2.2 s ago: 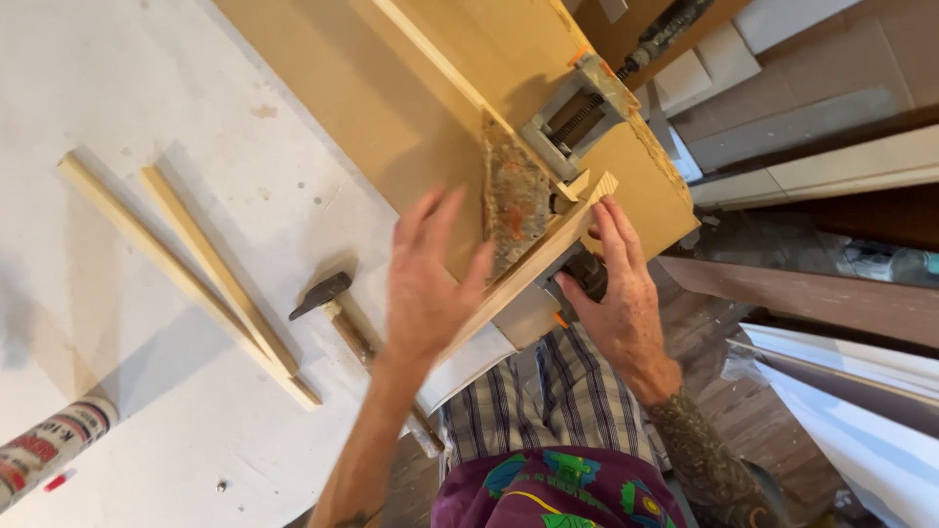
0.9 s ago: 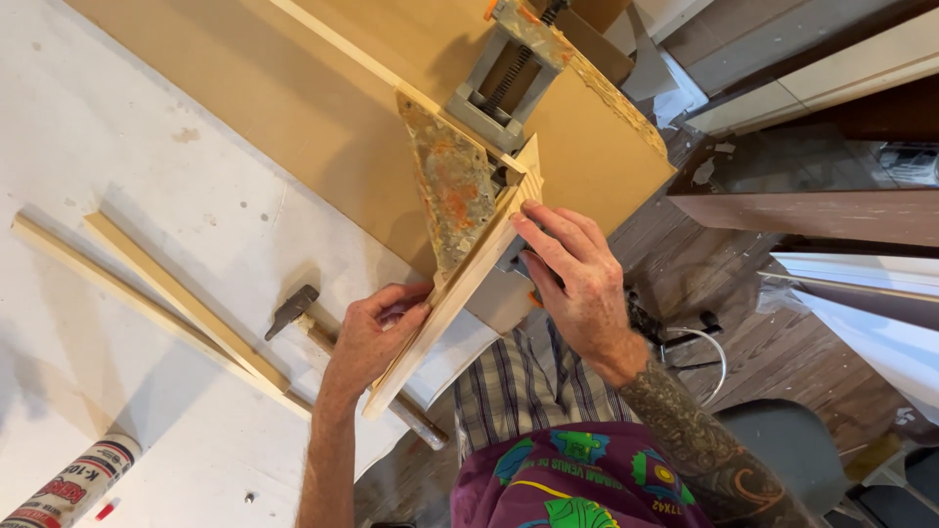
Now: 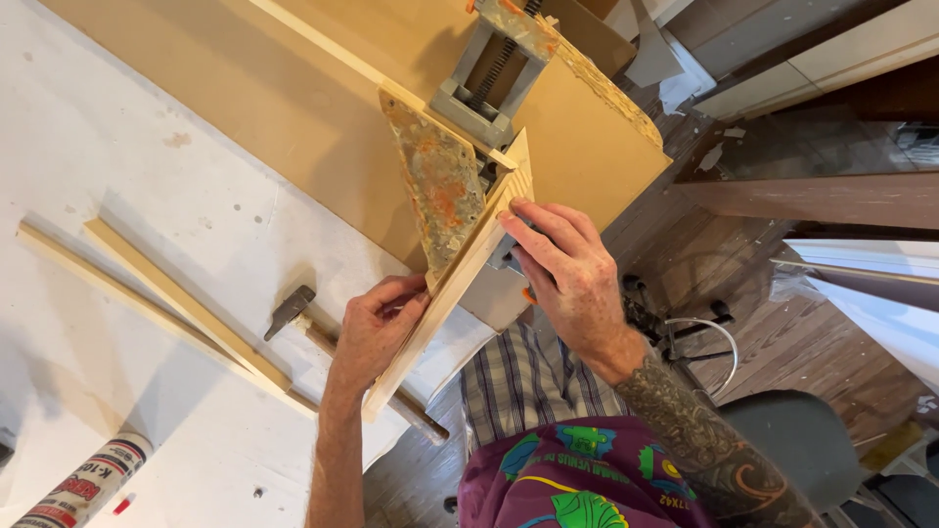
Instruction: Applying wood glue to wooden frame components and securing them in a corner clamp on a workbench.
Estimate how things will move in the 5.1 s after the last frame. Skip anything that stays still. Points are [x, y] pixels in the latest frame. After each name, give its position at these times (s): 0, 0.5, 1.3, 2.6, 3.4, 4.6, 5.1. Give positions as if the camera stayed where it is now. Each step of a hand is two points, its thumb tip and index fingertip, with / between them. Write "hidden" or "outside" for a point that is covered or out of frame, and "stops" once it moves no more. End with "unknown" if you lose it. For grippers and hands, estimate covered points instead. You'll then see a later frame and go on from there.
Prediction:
left hand: [424, 297]/[428, 282] [424, 296]/[428, 281] [424, 293]/[428, 278] [493, 209]/[516, 155] [483, 225]/[501, 170] [478, 225]/[499, 170] [474, 224]/[495, 171]
right hand: [517, 241]/[502, 215] [519, 241]/[502, 214] [518, 241]/[499, 214] [524, 240]/[510, 213] [530, 219]/[520, 180] [710, 141]/[687, 109] [646, 267]/[634, 245]

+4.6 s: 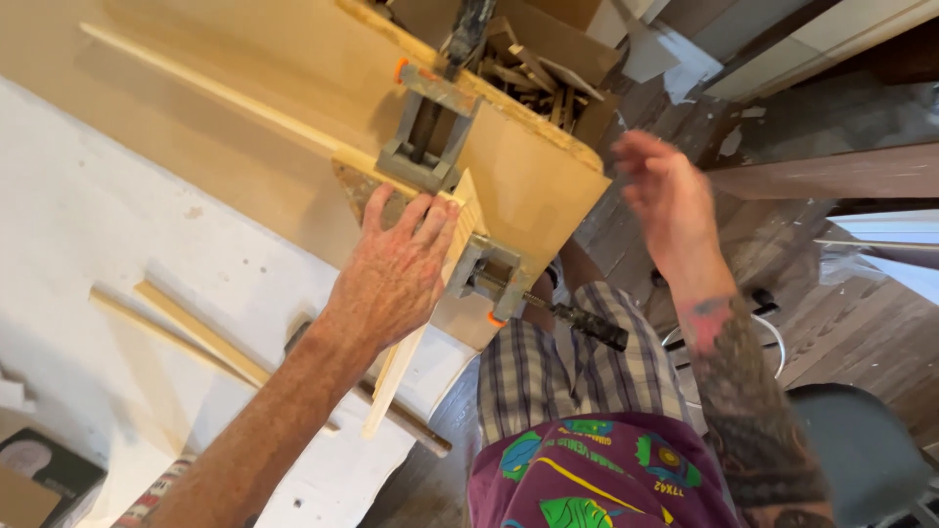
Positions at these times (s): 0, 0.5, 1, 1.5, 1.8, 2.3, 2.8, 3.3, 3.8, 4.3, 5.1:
wide mitered wooden frame piece: [412, 334] [410, 334] [416, 327] [394, 344] [460, 234] [427, 291] [395, 340] [394, 342] [424, 308] stops
black clamp screw handle: [596, 327] [596, 327] [588, 322] [572, 322] [570, 323] [571, 320] [582, 336] stops
left hand: [437, 266]/[453, 214] [434, 265]/[450, 215] [431, 263]/[450, 213] [430, 260]/[452, 214] [433, 260]/[452, 219] [413, 303]/[433, 232] [469, 312]/[436, 259] [459, 331]/[418, 267] [237, 499]/[254, 429] outside [309, 518]/[297, 514]
right hand: [646, 165]/[625, 135] [604, 287]/[596, 265] [585, 297]/[572, 325] [543, 328]/[588, 348] [541, 353]/[589, 348] [539, 327]/[559, 311] [462, 270]/[491, 183] [516, 304]/[508, 204] outside outside [449, 526]/outside

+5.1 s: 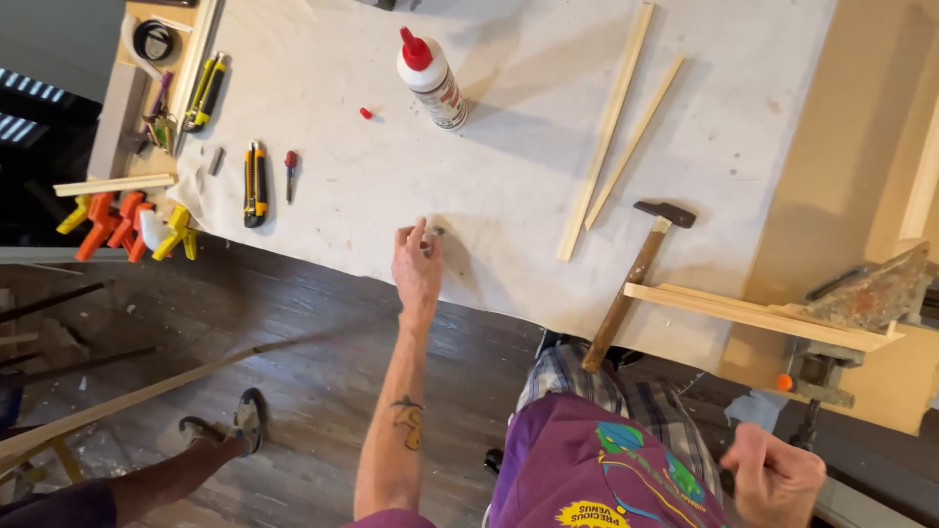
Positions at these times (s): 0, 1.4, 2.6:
small metal fastener: [434, 232] [781, 491] hidden
left hand: [436, 237]/[430, 222] outside/[799, 503] outside
right hand: [744, 421]/[725, 461] [818, 527]/outside outside

